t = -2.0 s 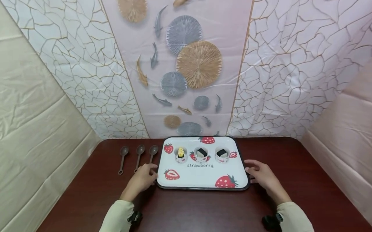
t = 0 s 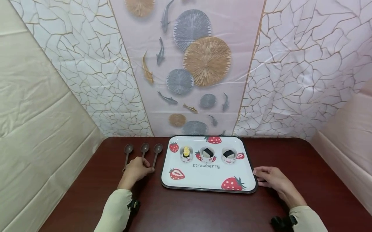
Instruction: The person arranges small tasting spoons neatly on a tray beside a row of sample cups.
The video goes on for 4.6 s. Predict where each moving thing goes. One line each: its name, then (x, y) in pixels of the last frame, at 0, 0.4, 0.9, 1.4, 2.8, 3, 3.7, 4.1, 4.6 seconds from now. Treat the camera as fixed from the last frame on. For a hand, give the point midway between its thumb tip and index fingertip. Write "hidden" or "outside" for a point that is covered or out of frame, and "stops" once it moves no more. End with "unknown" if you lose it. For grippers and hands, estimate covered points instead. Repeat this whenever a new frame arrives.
small brown spoon: (156, 155) (156, 155) (158, 155) (158, 155) (160, 151) (162, 151) (170, 146) (176, 147) (186, 148)
left hand: (155, 168) (156, 167) (158, 169) (160, 169) (164, 163) (166, 162) (174, 159) (178, 159) (186, 160)

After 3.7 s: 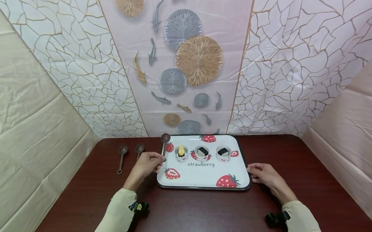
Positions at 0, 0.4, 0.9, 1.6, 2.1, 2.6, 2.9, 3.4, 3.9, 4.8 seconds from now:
small brown spoon: (164, 146) (171, 147) (180, 147) (189, 150) (191, 156) stops
left hand: (169, 158) (173, 159) (181, 160) (192, 163) (194, 168) (190, 169) (178, 161) (147, 162) (138, 168) (139, 171)

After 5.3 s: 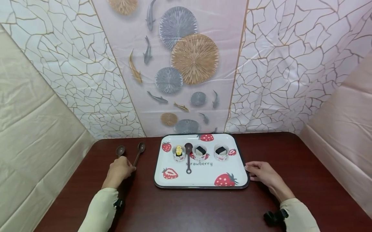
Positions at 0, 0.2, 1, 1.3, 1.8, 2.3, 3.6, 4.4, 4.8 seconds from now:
small brown spoon: (138, 155) (139, 155) (149, 143) (156, 141) (167, 140) (176, 140) (209, 148) (210, 154) (210, 156)
left hand: (138, 170) (139, 168) (150, 154) (157, 153) (167, 153) (179, 154) (214, 163) (216, 167) (214, 167)

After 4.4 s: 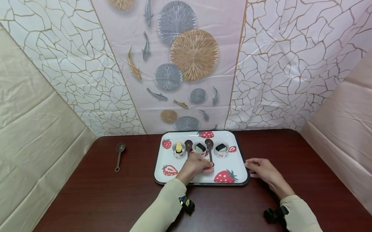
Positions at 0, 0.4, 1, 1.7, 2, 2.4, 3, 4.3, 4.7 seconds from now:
small brown spoon: (119, 156) (119, 156) (119, 156) (119, 156) (119, 156) (119, 156) (122, 154) (138, 139) (152, 137)
left hand: (216, 165) (214, 164) (188, 153) (133, 151) (123, 158) (122, 167) (123, 167) (141, 151) (155, 149)

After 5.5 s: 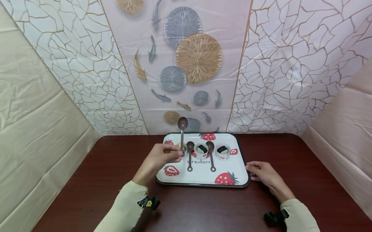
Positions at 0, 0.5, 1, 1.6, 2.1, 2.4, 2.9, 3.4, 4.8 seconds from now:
small brown spoon: (182, 135) (198, 138) (211, 140) (223, 142) (231, 150) (233, 152) (233, 154) stops
left hand: (185, 152) (201, 154) (214, 157) (225, 159) (233, 165) (235, 166) (236, 167) (239, 167) (179, 158)

